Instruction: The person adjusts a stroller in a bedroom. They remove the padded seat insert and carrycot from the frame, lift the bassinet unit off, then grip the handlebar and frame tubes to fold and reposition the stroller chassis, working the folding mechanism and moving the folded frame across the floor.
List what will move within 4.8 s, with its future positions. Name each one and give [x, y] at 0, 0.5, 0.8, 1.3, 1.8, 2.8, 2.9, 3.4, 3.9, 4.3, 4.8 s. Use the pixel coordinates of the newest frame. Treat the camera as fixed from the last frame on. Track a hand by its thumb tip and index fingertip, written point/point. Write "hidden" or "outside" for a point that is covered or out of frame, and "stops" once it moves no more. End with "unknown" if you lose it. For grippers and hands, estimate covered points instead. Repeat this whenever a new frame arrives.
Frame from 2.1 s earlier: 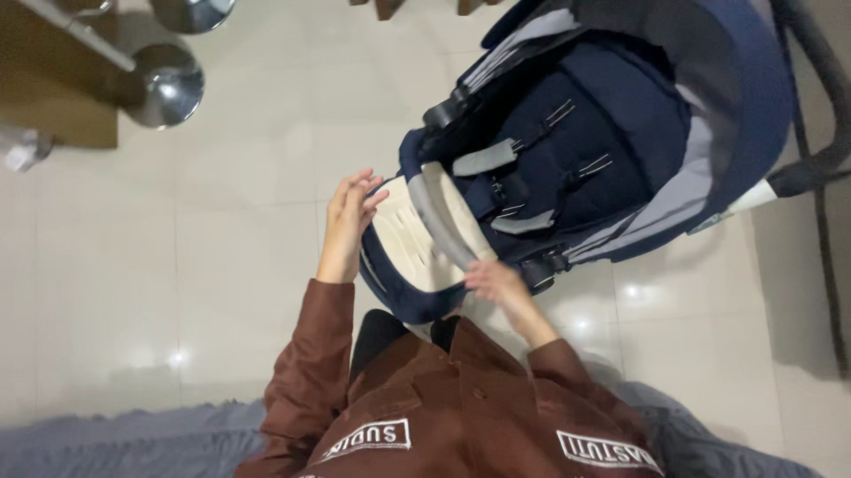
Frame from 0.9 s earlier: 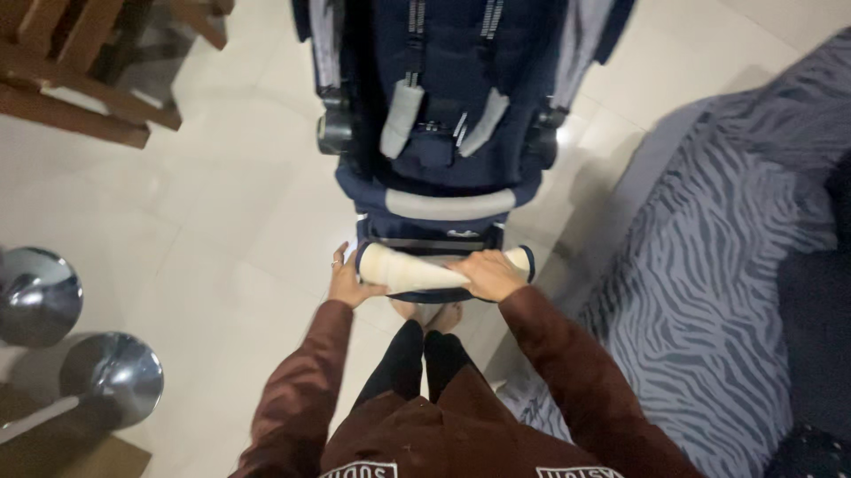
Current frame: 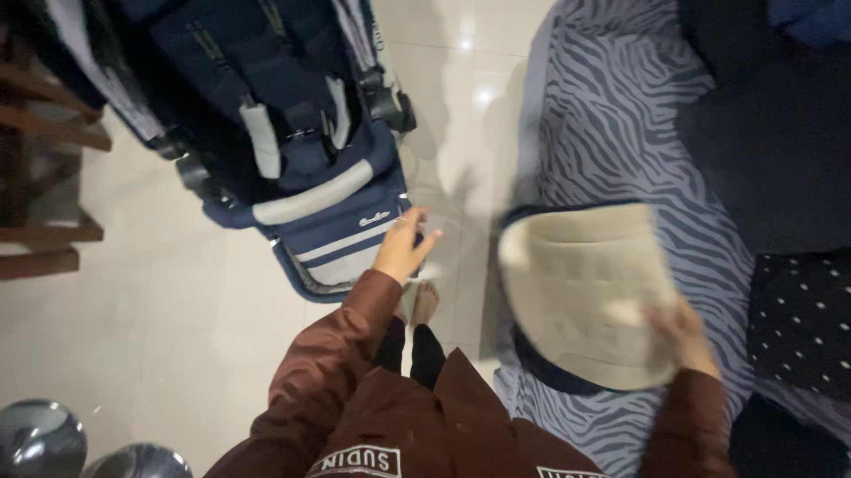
cream and navy padded seat insert: [588, 297] [635, 292] [644, 292] stops
gray and navy bumper bar: [314, 199] [314, 199] [314, 199] [315, 201] [315, 207] [310, 201] [310, 201] [307, 202] [301, 202] stops
left hand: [441, 233]/[428, 210] [273, 245]/[277, 242] [189, 226]/[197, 232] [204, 158]/[226, 179] [213, 155]/[233, 184] [211, 149]/[238, 177] [212, 151]/[239, 179] [210, 149]/[236, 181] [209, 172]/[224, 189] [198, 173]/[212, 178] [203, 152]/[241, 175]
right hand: [643, 310]/[651, 286] [673, 217]/[684, 225] [486, 123]/[482, 138] [362, 99]/[368, 126] [364, 107]/[367, 128] [368, 103]/[367, 125] [366, 103]/[367, 127] [366, 102]/[366, 122] [376, 112]/[380, 127] [373, 125]/[390, 116] [365, 103]/[368, 132]

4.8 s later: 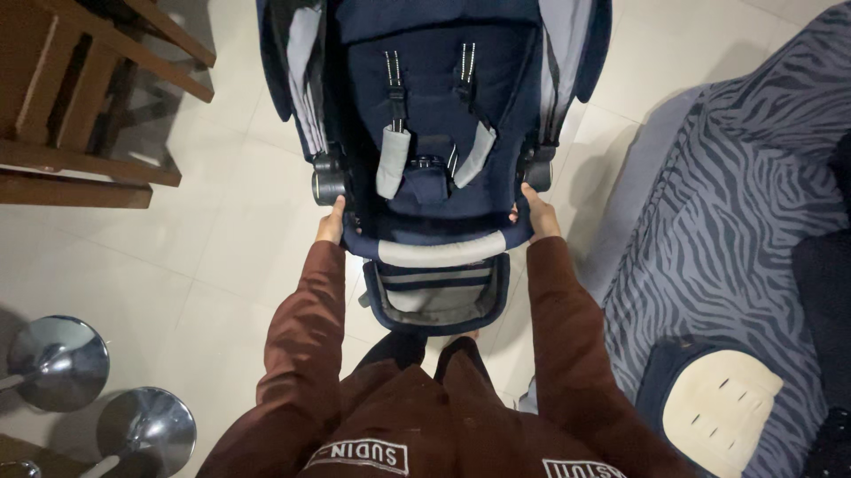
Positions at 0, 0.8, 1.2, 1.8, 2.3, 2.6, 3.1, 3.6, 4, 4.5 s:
gray and navy bumper bar: [439, 252] [439, 251] [443, 256] [463, 336] [643, 346] [731, 422] [742, 415] [716, 403] stops
left hand: [344, 169]/[367, 195] [344, 168]/[358, 189] [342, 175]/[356, 197] [451, 236]/[451, 251] [715, 301]/[673, 279] [632, 353]/[619, 346] [541, 329]/[533, 323] [383, 291]/[388, 283] [353, 232]/[360, 226] [397, 181]/[378, 168]
right hand: [517, 161]/[507, 188] [513, 160]/[507, 182] [516, 165]/[510, 187] [528, 350]/[535, 328] [643, 418]/[661, 405] [728, 449]/[751, 456] [707, 406]/[788, 417] [547, 291]/[554, 272] [448, 221]/[448, 208] [390, 183]/[393, 150]

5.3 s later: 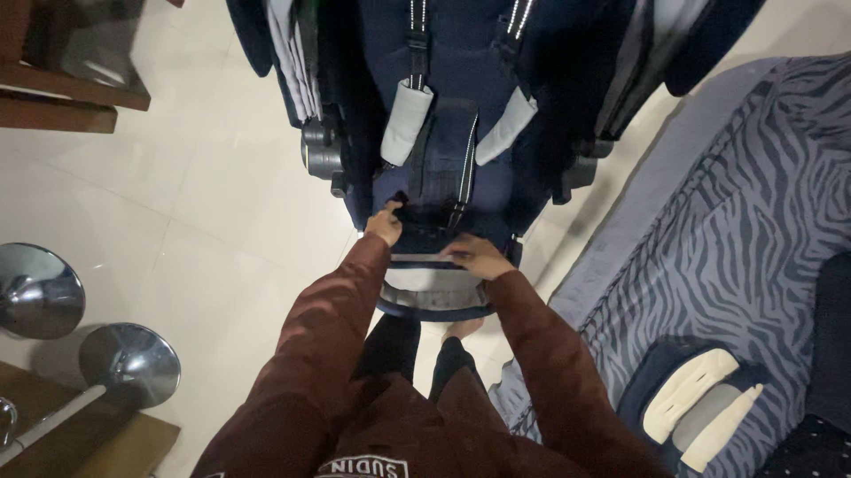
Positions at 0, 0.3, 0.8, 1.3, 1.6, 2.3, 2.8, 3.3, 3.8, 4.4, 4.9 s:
left hand: [412, 202]/[414, 174] [368, 201]/[382, 200] [369, 141]/[320, 145] [331, 163]/[345, 157] [343, 144]/[357, 145] [379, 174]/[379, 169] [385, 147]/[389, 144] [392, 131]/[397, 127] [372, 204]/[371, 208] [362, 175]/[366, 191] [364, 173]/[372, 165]
right hand: [439, 257]/[425, 250] [566, 202]/[546, 203] [554, 159]/[594, 139] [558, 184]/[546, 178] [557, 157]/[535, 162] [520, 161]/[504, 164] [514, 161]/[503, 162] [520, 170]/[514, 166] [514, 180]/[510, 170] [506, 220]/[486, 191] [496, 226]/[471, 194]

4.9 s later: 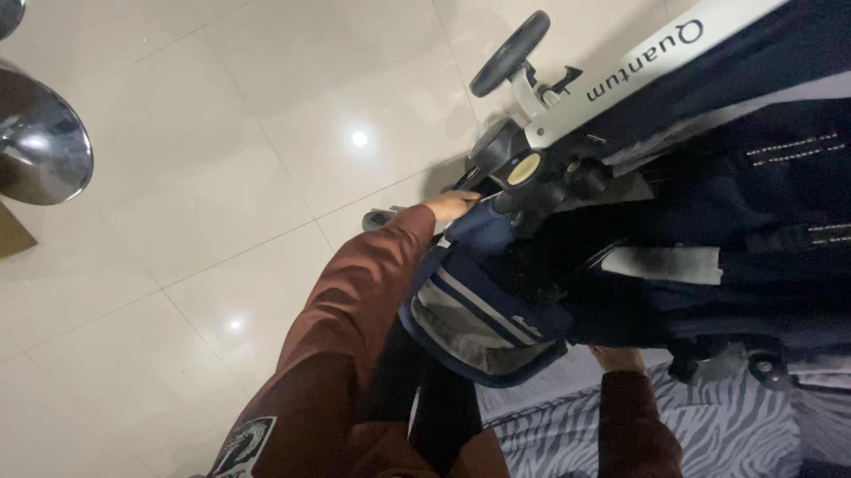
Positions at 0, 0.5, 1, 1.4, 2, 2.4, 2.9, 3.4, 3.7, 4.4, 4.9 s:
navy and gray stroller: [658, 219] [682, 227] [683, 237] [714, 247] [697, 231] [708, 214] [689, 221] [693, 215] [740, 231] [691, 207] [690, 217]
left hand: [508, 196]/[512, 189] [505, 211]/[506, 205] [485, 154]/[483, 147] [560, 192]/[529, 118] [547, 180]/[522, 107] [530, 180]/[503, 109] [529, 182]/[499, 109] [528, 174]/[497, 91] [675, 296]/[642, 232] [667, 326]/[667, 275] [589, 328]/[582, 286]
right hand: [569, 327]/[571, 284] [612, 325]/[601, 313] [710, 393]/[695, 382] [754, 324]/[799, 358] [687, 321]/[747, 365] [685, 314]/[742, 358] [675, 310]/[734, 359] [672, 322]/[732, 353] [678, 320]/[745, 331] outside outside

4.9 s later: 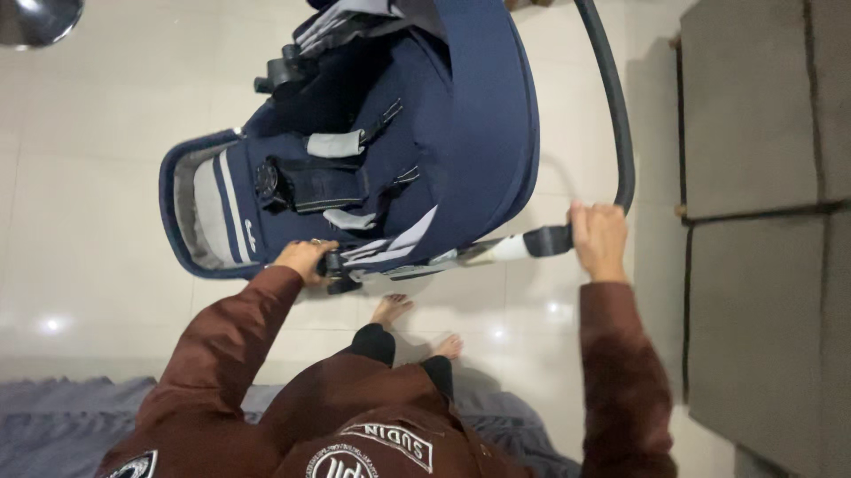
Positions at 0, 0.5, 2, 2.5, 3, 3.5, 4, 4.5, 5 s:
navy and gray stroller: [379, 159] [383, 177] [390, 149] [377, 137] [371, 140] [384, 142] [368, 138] [354, 138] [355, 136]
left hand: [329, 281]/[338, 244] [367, 282]/[355, 261] [464, 285]/[435, 309] [475, 280]/[442, 305] [485, 279]/[451, 305] [494, 280]/[459, 306] [469, 281]/[432, 305] [434, 283]/[401, 310] [432, 275]/[405, 305]
right hand: [576, 203]/[573, 220] [507, 231]/[515, 245] [475, 30]/[477, 13] [487, 25]/[492, 10] [492, 31]/[494, 15] [499, 37]/[500, 20] [475, 32]/[475, 13] [456, 22]/[449, 2] [457, 16]/[449, 2]

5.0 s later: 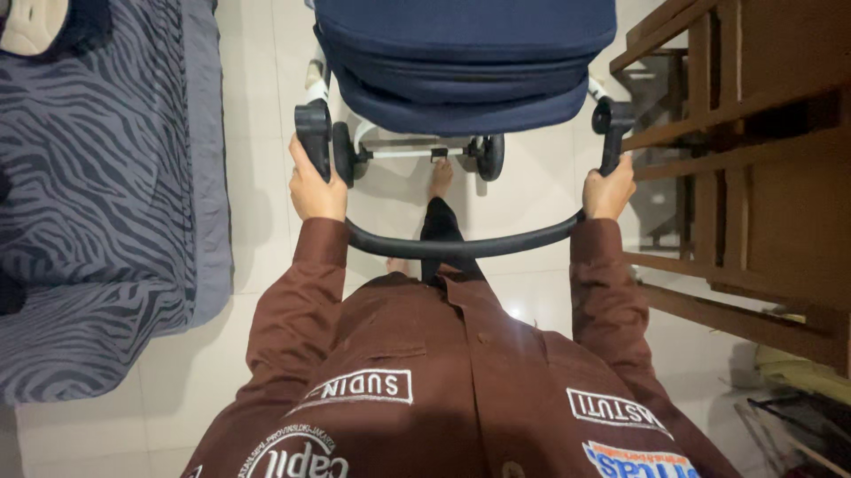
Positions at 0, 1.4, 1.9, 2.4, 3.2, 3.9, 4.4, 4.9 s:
navy and gray stroller: [463, 73] [460, 58] [462, 49] [469, 76] [492, 137] [486, 140] stops
left hand: [331, 166]/[292, 131] [329, 176]/[291, 136] [330, 125]/[294, 86] [331, 158]/[299, 117] [365, 259]/[337, 229] [306, 289]/[302, 278] [252, 200]/[253, 192] [196, 52]/[194, 50]
right hand: [601, 171]/[612, 161] [592, 174]/[605, 169] [600, 132]/[614, 116] [613, 161]/[618, 153] [625, 239]/[635, 228] [663, 243]/[694, 233] [384, 119]/[386, 119] [346, 119]/[347, 122]

